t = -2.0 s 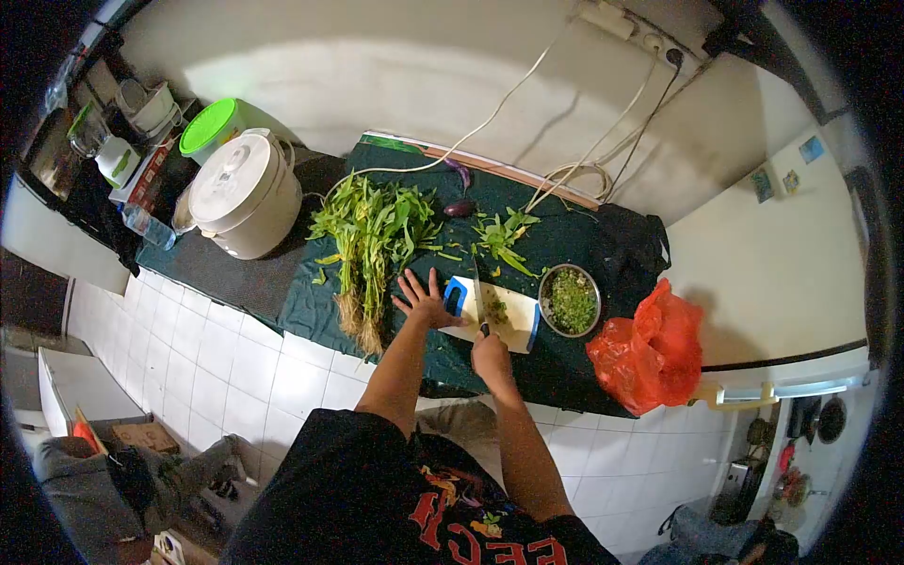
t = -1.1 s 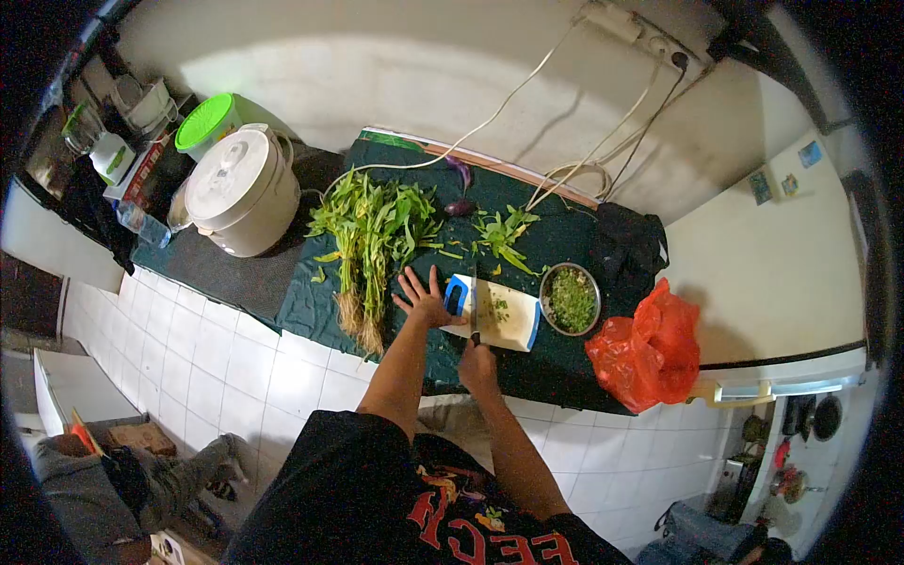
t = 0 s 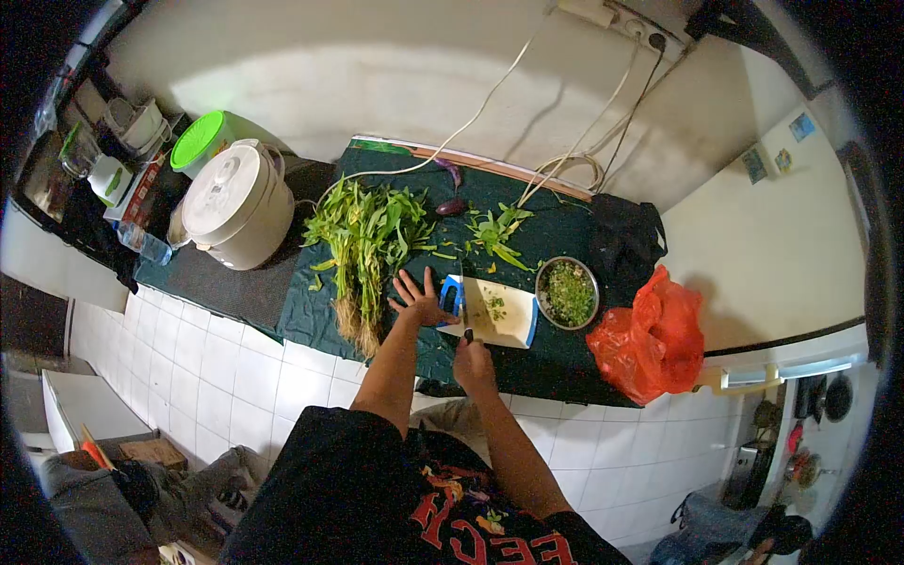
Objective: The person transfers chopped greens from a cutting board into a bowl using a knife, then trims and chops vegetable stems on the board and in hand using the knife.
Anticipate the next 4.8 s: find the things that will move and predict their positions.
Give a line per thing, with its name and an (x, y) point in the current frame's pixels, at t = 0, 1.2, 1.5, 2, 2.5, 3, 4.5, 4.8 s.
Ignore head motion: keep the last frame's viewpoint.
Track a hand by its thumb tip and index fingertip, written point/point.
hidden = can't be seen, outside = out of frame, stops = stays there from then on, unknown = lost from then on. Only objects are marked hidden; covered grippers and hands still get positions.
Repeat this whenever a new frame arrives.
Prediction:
kitchen knife with black handle: (465, 311) (481, 322) (480, 332) (489, 330) (495, 324) (492, 339) (517, 332) (530, 290)
short green vegetable stem: (444, 256) (444, 256) (444, 256) (444, 256) (444, 256) hidden (485, 285) (501, 301)
left hand: (461, 323)/(425, 268) (438, 311)/(426, 273) (424, 312)/(415, 283) (444, 250)/(448, 244) (418, 247)/(418, 239) (453, 247)/(453, 247) (484, 290)/(486, 282) (507, 310)/(510, 295)
right hand: (457, 340)/(467, 347) (478, 353)/(493, 360) (480, 362)/(489, 372) (490, 374)/(502, 375) (497, 369)/(507, 374) (497, 384)/(506, 387) (519, 377)/(523, 380) (550, 344)/(531, 350)

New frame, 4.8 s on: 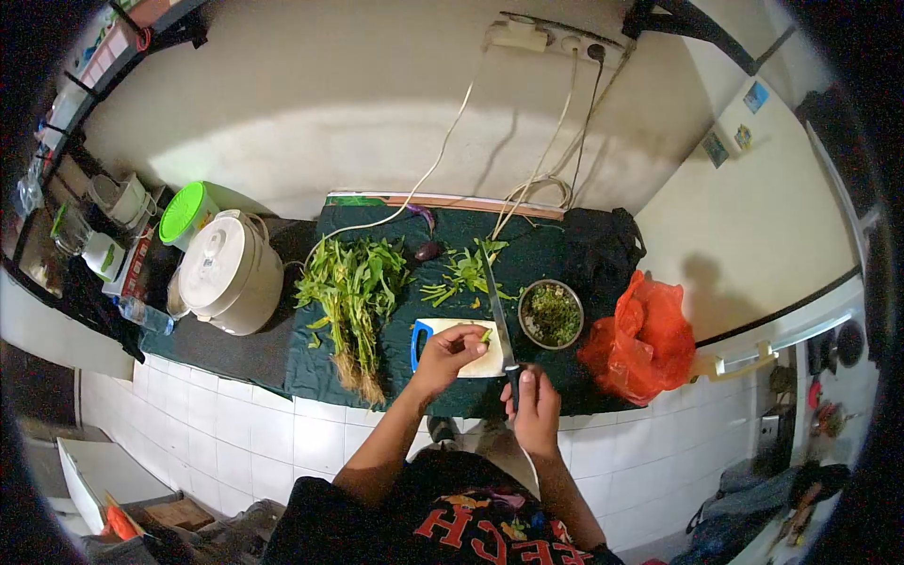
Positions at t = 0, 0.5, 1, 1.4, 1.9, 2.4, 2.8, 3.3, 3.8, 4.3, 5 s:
kitchen knife with black handle: (501, 328) (523, 310) (533, 302) (523, 313) (499, 318) (493, 334) (481, 340) (483, 349) (485, 346) (466, 332) (470, 333)
short green vegetable stem: (484, 336) (501, 334) (509, 331) (506, 337) (492, 350) (490, 361) (490, 378) (491, 387) (497, 384) (490, 376) (476, 361)
left hand: (485, 348)/(486, 334) (498, 343)/(502, 332) (509, 341)/(511, 328) (508, 346)/(508, 335) (496, 360)/(497, 351) (479, 358)/(483, 347) (477, 371)/(479, 358) (471, 369)/(473, 360) (478, 379)/(488, 365) (478, 389)/(484, 354) (486, 372)/(483, 358)
right hand: (526, 373)/(512, 380) (556, 360)/(528, 403) (568, 353)/(536, 399) (558, 364)/(531, 407) (529, 386)/(509, 364) (521, 396)/(503, 374) (509, 404)/(491, 381) (503, 420)/(488, 388) (501, 412)/(494, 379) (490, 396)/(500, 361) (496, 381)/(504, 338)

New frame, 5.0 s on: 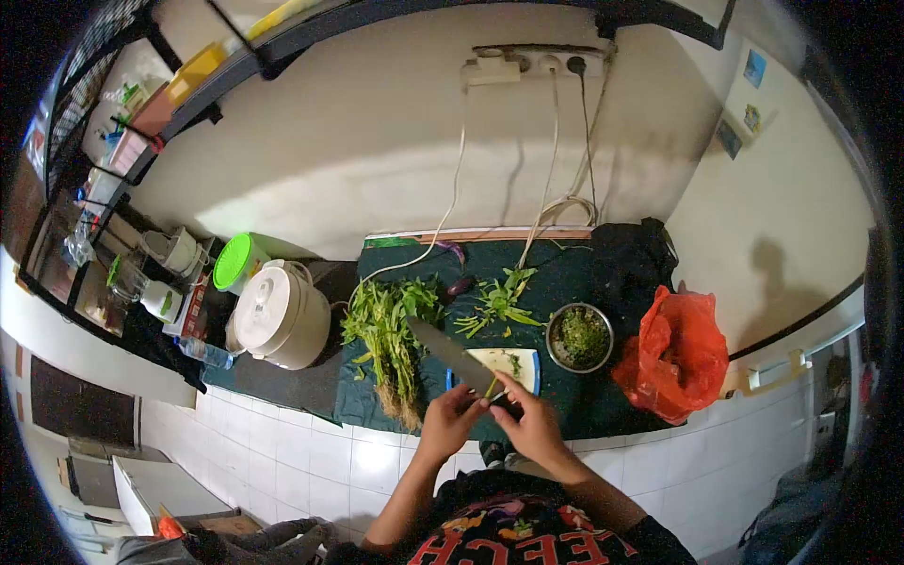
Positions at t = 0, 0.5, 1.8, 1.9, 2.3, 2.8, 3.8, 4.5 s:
kitchen knife with black handle: (470, 370) (513, 388) (512, 392) (511, 384) (518, 383) (514, 389) (511, 385) (508, 380)
short green vegetable stem: (492, 391) (477, 409) hidden hidden hidden (500, 374) stops
left hand: (487, 404)/(486, 392) (473, 421)/(469, 411) (489, 376)/(492, 366) (492, 371)/(494, 366) (489, 379)/(495, 372) (494, 382)/(498, 374) (489, 384)/(500, 375) (486, 384)/(497, 377)
right hand: (496, 413)/(503, 373) (526, 421)/(536, 402) (511, 418)/(519, 416) (510, 404)/(518, 401) (515, 410)/(520, 411) (511, 414)/(520, 414) stops

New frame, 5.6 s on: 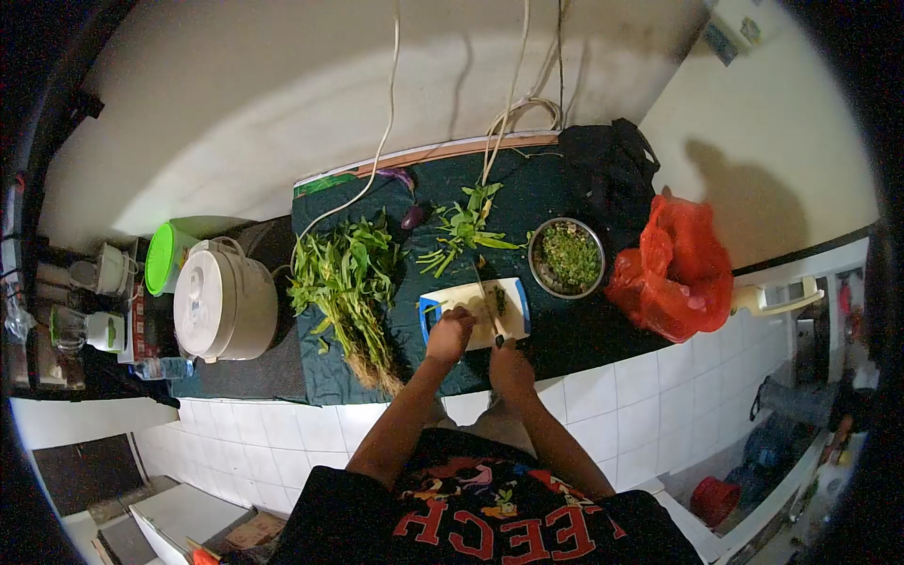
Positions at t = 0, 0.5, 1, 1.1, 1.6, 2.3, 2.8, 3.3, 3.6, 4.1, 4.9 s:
kitchen knife with black handle: (490, 315) (489, 317) (487, 309) (486, 313) (481, 311) (478, 310) (475, 316) (473, 310) (471, 310) (469, 314) (491, 352)
left hand: (469, 327)/(475, 320) (468, 326)/(470, 320) (469, 324)/(463, 317) (468, 323)/(462, 316) (466, 321)/(462, 317) (466, 323)/(460, 317) (468, 322)/(462, 318) (467, 323)/(464, 318) (467, 324)/(466, 318) (466, 324)/(463, 318) (435, 317)/(440, 306)
right hand: (493, 347)/(507, 346) (492, 349)/(504, 350) (490, 342)/(502, 343) (486, 349)/(499, 346) (481, 347)/(495, 346) (486, 351)/(489, 346) (476, 350)/(489, 348) (478, 342)/(489, 342) (478, 345)/(491, 343) (470, 351)/(481, 347) (506, 385)/(520, 382)

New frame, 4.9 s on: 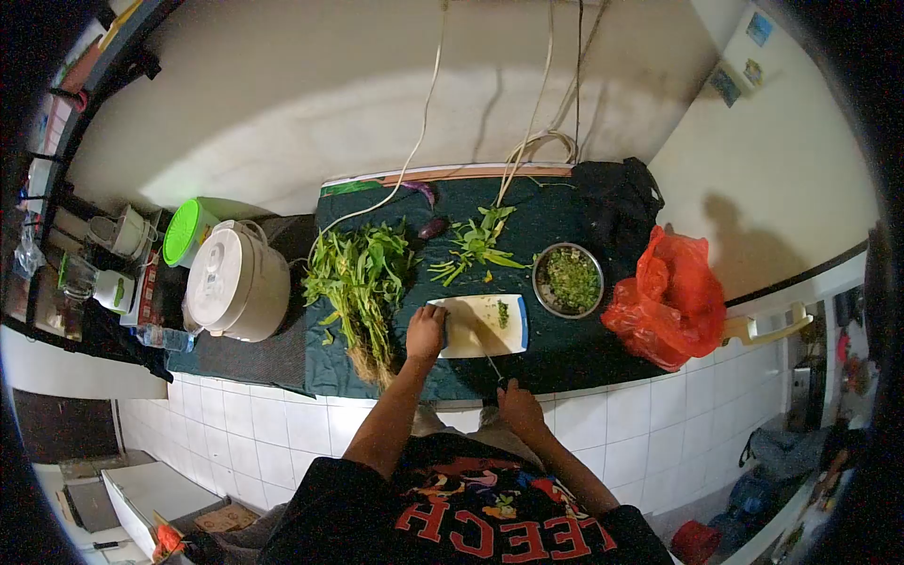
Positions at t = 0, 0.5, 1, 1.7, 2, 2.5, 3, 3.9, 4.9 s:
kitchen knife with black handle: (489, 359) (494, 342) (485, 334) (476, 326) (474, 321) (472, 328) (471, 315) (469, 324) (473, 335)
left hand: (440, 320)/(445, 311) (467, 336)/(474, 328) (462, 336)/(471, 329) (459, 336)/(464, 330) (453, 339)/(463, 332) stops
right hand: (499, 391)/(513, 391) (495, 369)/(507, 372) (485, 366)/(498, 361) (475, 360)/(487, 356) (477, 355)/(491, 354) (475, 359)/(488, 360) (477, 348)/(490, 350) (471, 356)/(486, 353) (480, 363)/(494, 368)

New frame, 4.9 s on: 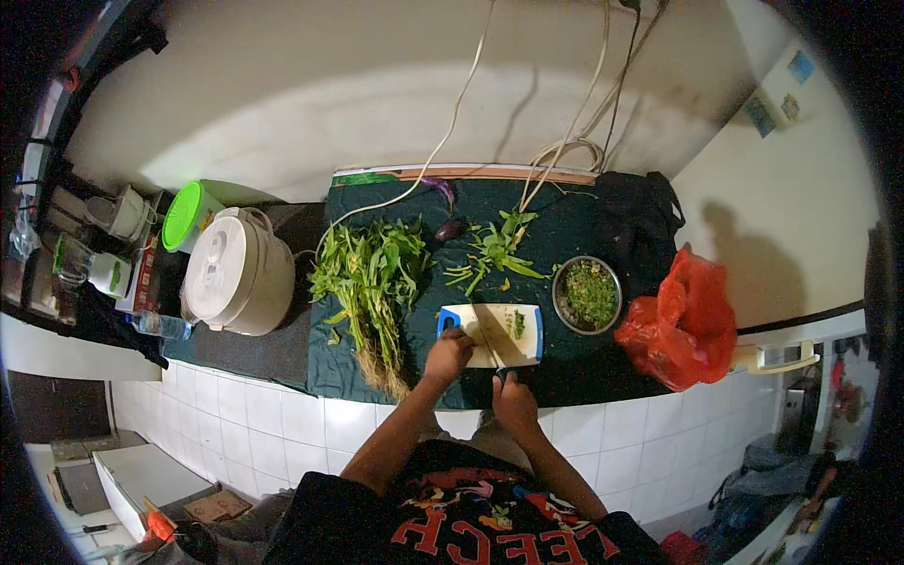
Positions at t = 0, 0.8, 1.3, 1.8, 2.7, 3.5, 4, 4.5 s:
kitchen knife with black handle: (490, 347) (483, 342) (476, 331) (478, 340) (474, 332) (521, 365) (539, 374) (545, 365)
left hand: (473, 349)/(472, 344) (472, 344)/(465, 339) (468, 346)/(457, 337) (471, 347)/(453, 337) (461, 349)/(453, 343) (463, 291)/(465, 286) (464, 280)/(467, 273) (468, 282)/(464, 273)
right hand: (496, 378)/(509, 382) (484, 367)/(496, 363) (481, 363)/(492, 361) (480, 374)/(490, 370) (485, 364)/(495, 361) (522, 400)/(533, 396) (545, 415)/(554, 413) (557, 411)/(566, 410)

